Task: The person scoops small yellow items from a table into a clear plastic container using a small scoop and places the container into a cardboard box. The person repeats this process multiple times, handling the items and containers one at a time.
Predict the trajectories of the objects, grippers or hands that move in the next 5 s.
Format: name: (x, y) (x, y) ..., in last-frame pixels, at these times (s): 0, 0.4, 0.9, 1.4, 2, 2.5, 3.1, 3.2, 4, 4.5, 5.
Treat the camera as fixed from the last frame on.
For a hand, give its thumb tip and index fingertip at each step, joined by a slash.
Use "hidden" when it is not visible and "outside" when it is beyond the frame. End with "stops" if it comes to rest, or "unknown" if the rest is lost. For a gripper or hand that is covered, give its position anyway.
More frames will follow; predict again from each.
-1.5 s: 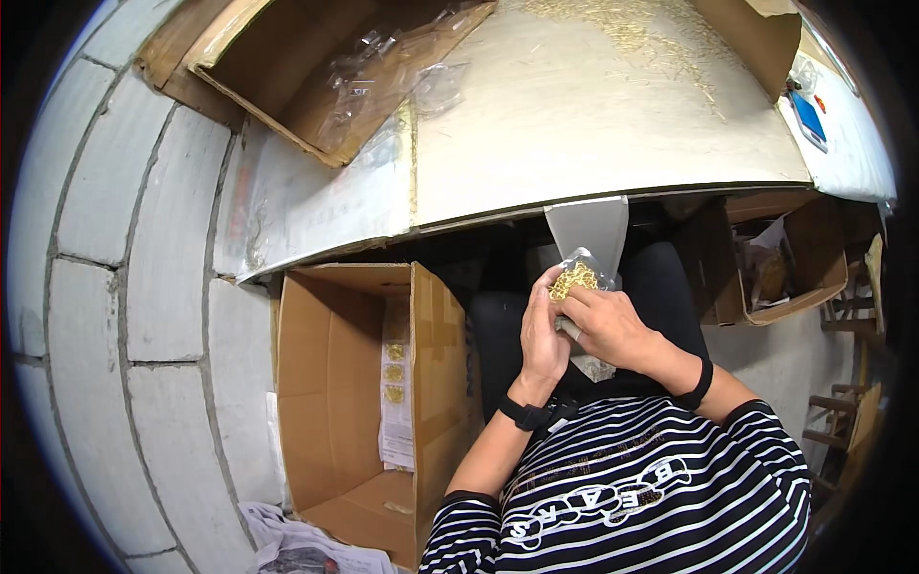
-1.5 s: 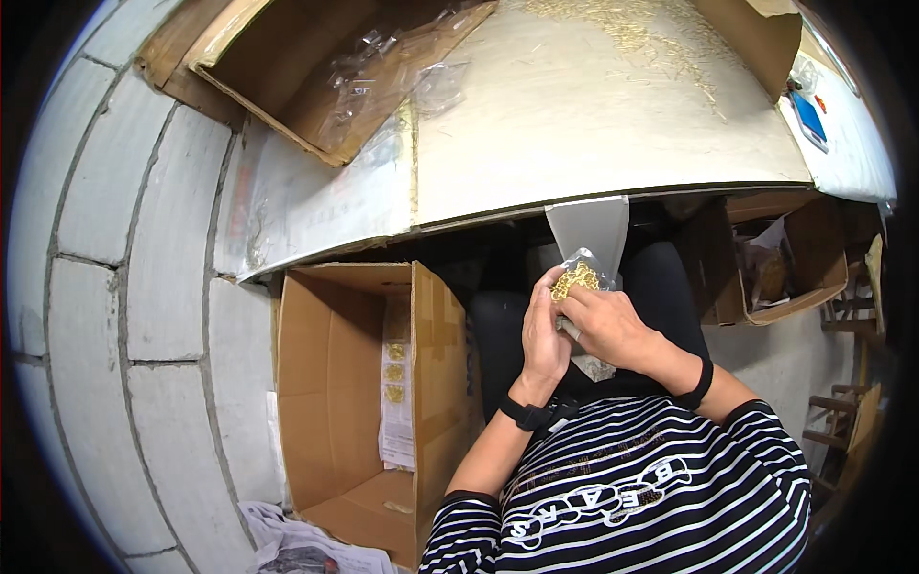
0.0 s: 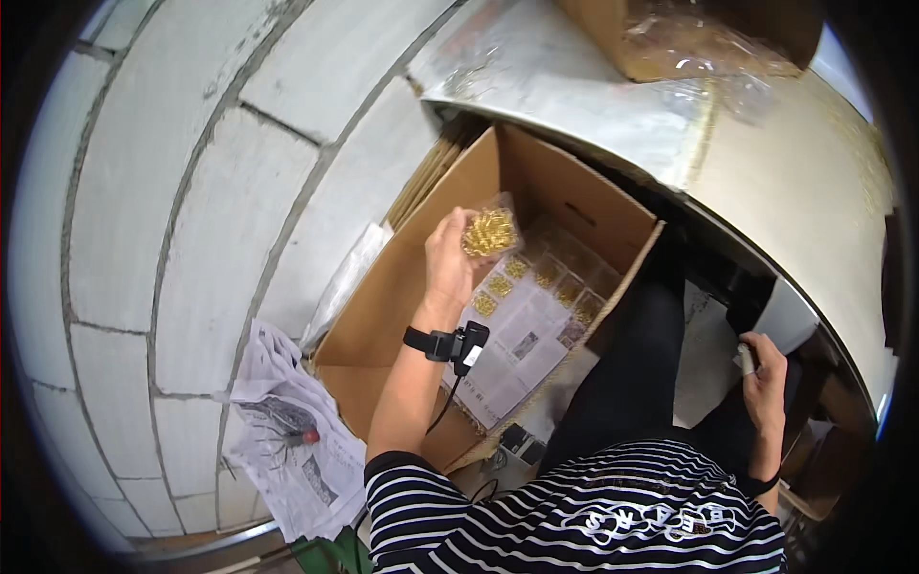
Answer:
clear plastic container: (490, 231) (459, 325) (475, 319) stops
clear plastic container: (744, 98) (744, 98) (744, 98) (744, 98) (753, 95) (751, 216) (710, 272) (682, 301) (715, 367) (712, 373) (708, 385)
loose small gold pins: (853, 170) (853, 170) (853, 170) (853, 170) (831, 243) (809, 244) (811, 244) (811, 244) (747, 368) hidden hidden
left hand: (456, 214)/(477, 217) (455, 329)/(458, 327) (471, 334)/(473, 333) (551, 169)/(552, 166) (742, 123)/(728, 76) (736, 234)/(761, 222) (699, 260)/(706, 246) (679, 285)/(683, 282) (717, 335)/(724, 354) (710, 333)/(716, 353) (708, 345)/(712, 369)
right hand: (746, 357)/(746, 340) (720, 360)/(714, 340) (716, 371)/(709, 355) (867, 202)/(869, 190) (837, 256)/(846, 232) (838, 254)/(850, 238) (838, 260)/(852, 241) (834, 271)/(849, 250) (787, 398)/(800, 372) (733, 393)/(740, 361) (733, 397)/(732, 373)

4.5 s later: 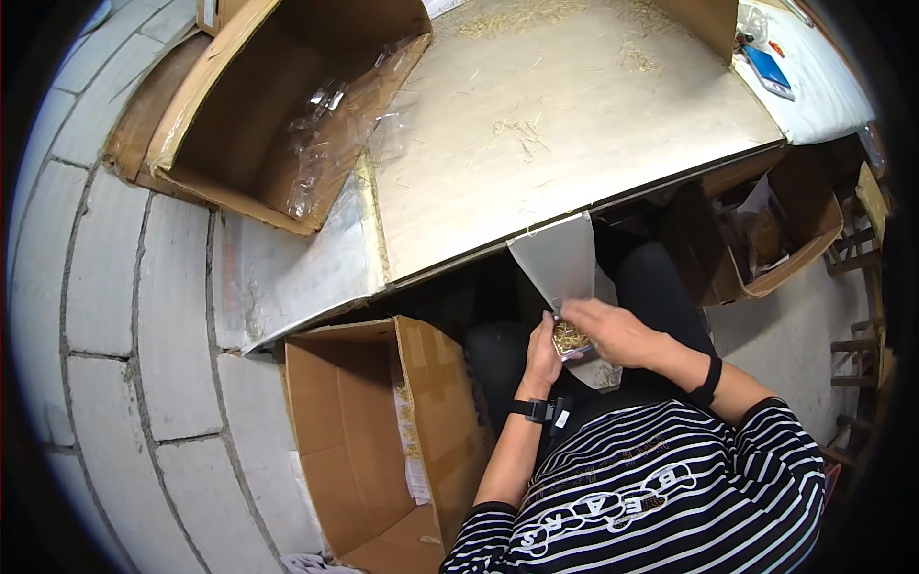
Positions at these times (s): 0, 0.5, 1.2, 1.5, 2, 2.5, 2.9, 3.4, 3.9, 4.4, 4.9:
clear plastic container: (572, 337) (583, 346) (564, 339) (556, 352) (581, 334) (578, 332) (578, 340) (565, 346) (539, 324) (512, 302) (552, 328)
left hand: (544, 312)/(571, 313) (553, 321)/(580, 326) (544, 325)/(558, 320) (537, 337)/(548, 333) (551, 305)/(571, 308) (557, 307)/(578, 302) (553, 318)/(579, 322) (552, 317)/(572, 324) (517, 308)/(539, 304) (479, 274)/(507, 267) (513, 288)/(539, 287)
right hand: (598, 335)/(572, 314) (602, 337)/(578, 326) (600, 337)/(577, 320) (550, 196)/(543, 165) (556, 166)/(550, 138) (582, 294)/(560, 261) (624, 317)/(613, 298) (581, 336)/(576, 310) (556, 348)/(539, 319) (520, 278)/(509, 236) (560, 293)/(542, 281)

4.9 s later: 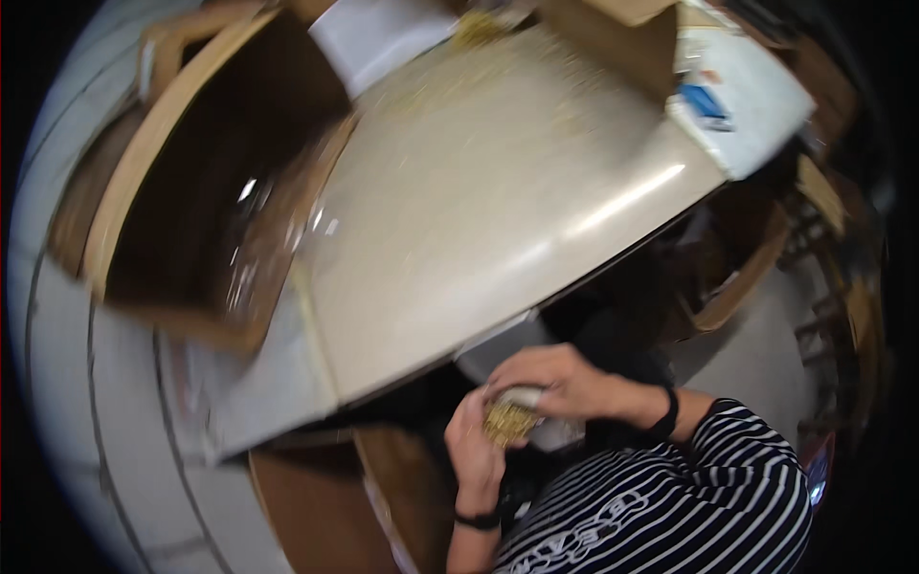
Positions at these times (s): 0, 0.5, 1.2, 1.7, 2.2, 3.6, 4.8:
clear plastic container: (511, 418) (532, 439) (542, 440) (544, 437) (526, 437) (526, 438) (405, 514)
left hand: (468, 396)/(493, 387) (499, 427)/(521, 415) (536, 429)/(530, 413) (554, 447)/(536, 413) (536, 441)/(520, 411) (490, 424)/(513, 409) (392, 518)/(395, 513)
right hand: (516, 398)/(497, 389) (552, 396)/(537, 393) (524, 417)/(520, 412) (522, 416)/(518, 412) (523, 428)/(506, 418) (535, 415)/(524, 412) (555, 360)/(529, 360)

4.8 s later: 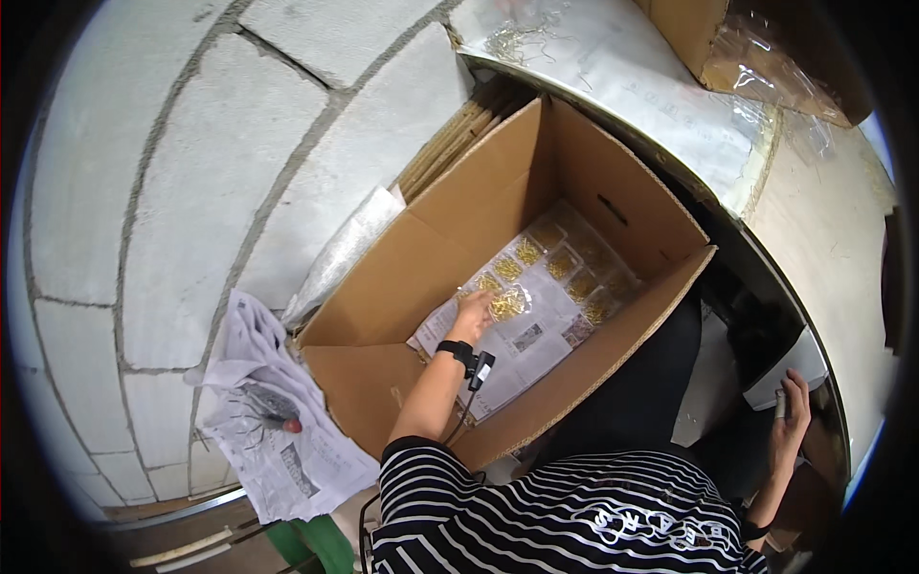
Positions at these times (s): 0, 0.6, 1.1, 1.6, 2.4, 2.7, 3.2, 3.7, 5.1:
clear plastic container: (507, 303) (564, 338) hidden hidden hidden hidden hidden hidden hidden
clear plastic container: (816, 144) (816, 144) (816, 144) (816, 144) (773, 313) (726, 368) (717, 401) (715, 403) (701, 388)
left hand: (494, 291)/(501, 291) (548, 334)/(547, 334) (530, 251)/(535, 253) (799, 142)/(785, 119) (773, 272)/(785, 288) (716, 340)/(715, 345) (732, 362)/(734, 374) (728, 366)/(729, 386) (711, 361)/(715, 371)

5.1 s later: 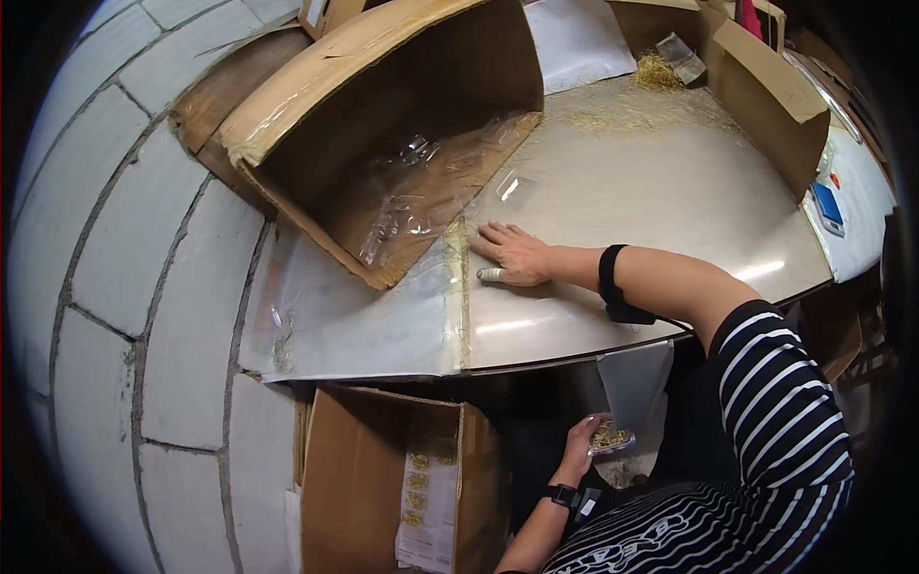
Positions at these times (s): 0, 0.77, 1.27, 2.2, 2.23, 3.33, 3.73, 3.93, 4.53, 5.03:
clear plastic container: (610, 436) (618, 440) (624, 440) (626, 451) (627, 451) (627, 443) (579, 454) (555, 464) (545, 443) (572, 441)
left hand: (596, 416)/(609, 415) (597, 412)/(614, 414) (601, 415)/(621, 416) (594, 412)/(619, 413) (594, 411)/(619, 412) (608, 422)/(621, 416) (566, 440)/(571, 433) (539, 450)/(548, 444) (520, 428)/(543, 430) (547, 423)/(570, 425)
right hand: (480, 273)/(473, 240) (598, 295)/(592, 265) (668, 427)/(657, 408) (632, 461)/(619, 430) (631, 462)/(620, 428) (644, 456)/(630, 425) (663, 231)/(662, 199) (683, 122)/(696, 107) (608, 178)/(616, 152) (648, 302)/(642, 271)

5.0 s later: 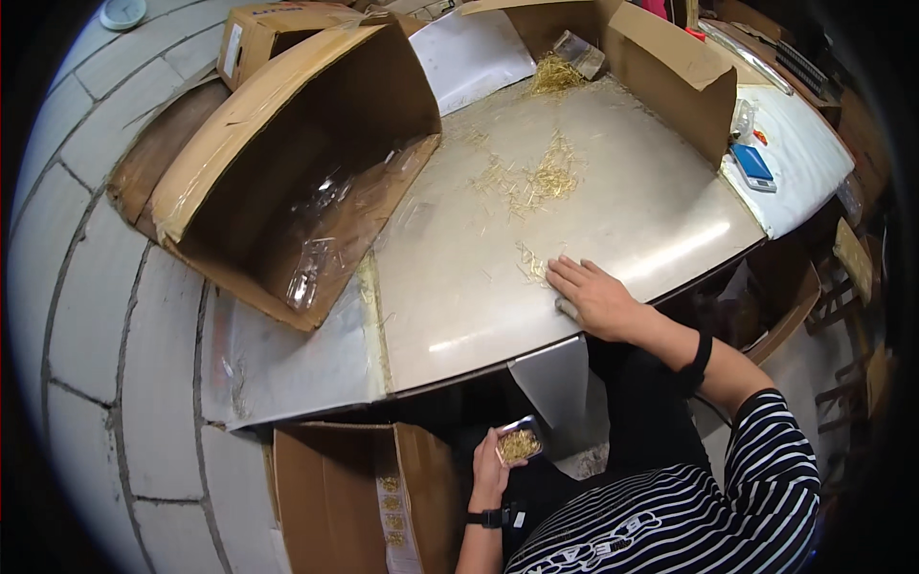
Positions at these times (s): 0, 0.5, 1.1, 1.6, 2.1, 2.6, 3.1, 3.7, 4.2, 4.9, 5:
clear plastic container: (518, 442) (543, 435) (571, 433) (562, 438) (573, 431) (568, 447) (558, 408) (569, 435) (577, 425) (583, 426) (570, 433)
left hand: (491, 428)/(516, 427) (520, 419)/(539, 417) (547, 412)/(567, 412) (543, 419)/(557, 415) (551, 408)/(566, 405) (544, 427)/(566, 430) (530, 405)/(546, 393) (543, 419)/(561, 413) (570, 455)/(565, 408) (575, 451)/(568, 408) (568, 467)/(558, 409)
right hand: (562, 300)/(551, 271) (547, 353)/(534, 321) (612, 416)/(598, 405) (478, 247)/(475, 225) (562, 398)/(541, 371) (618, 421)/(609, 410) (557, 443)/(547, 440) (582, 432)/(586, 422) (591, 437)/(590, 417) (610, 418)/(604, 408) (625, 403)/(622, 392)

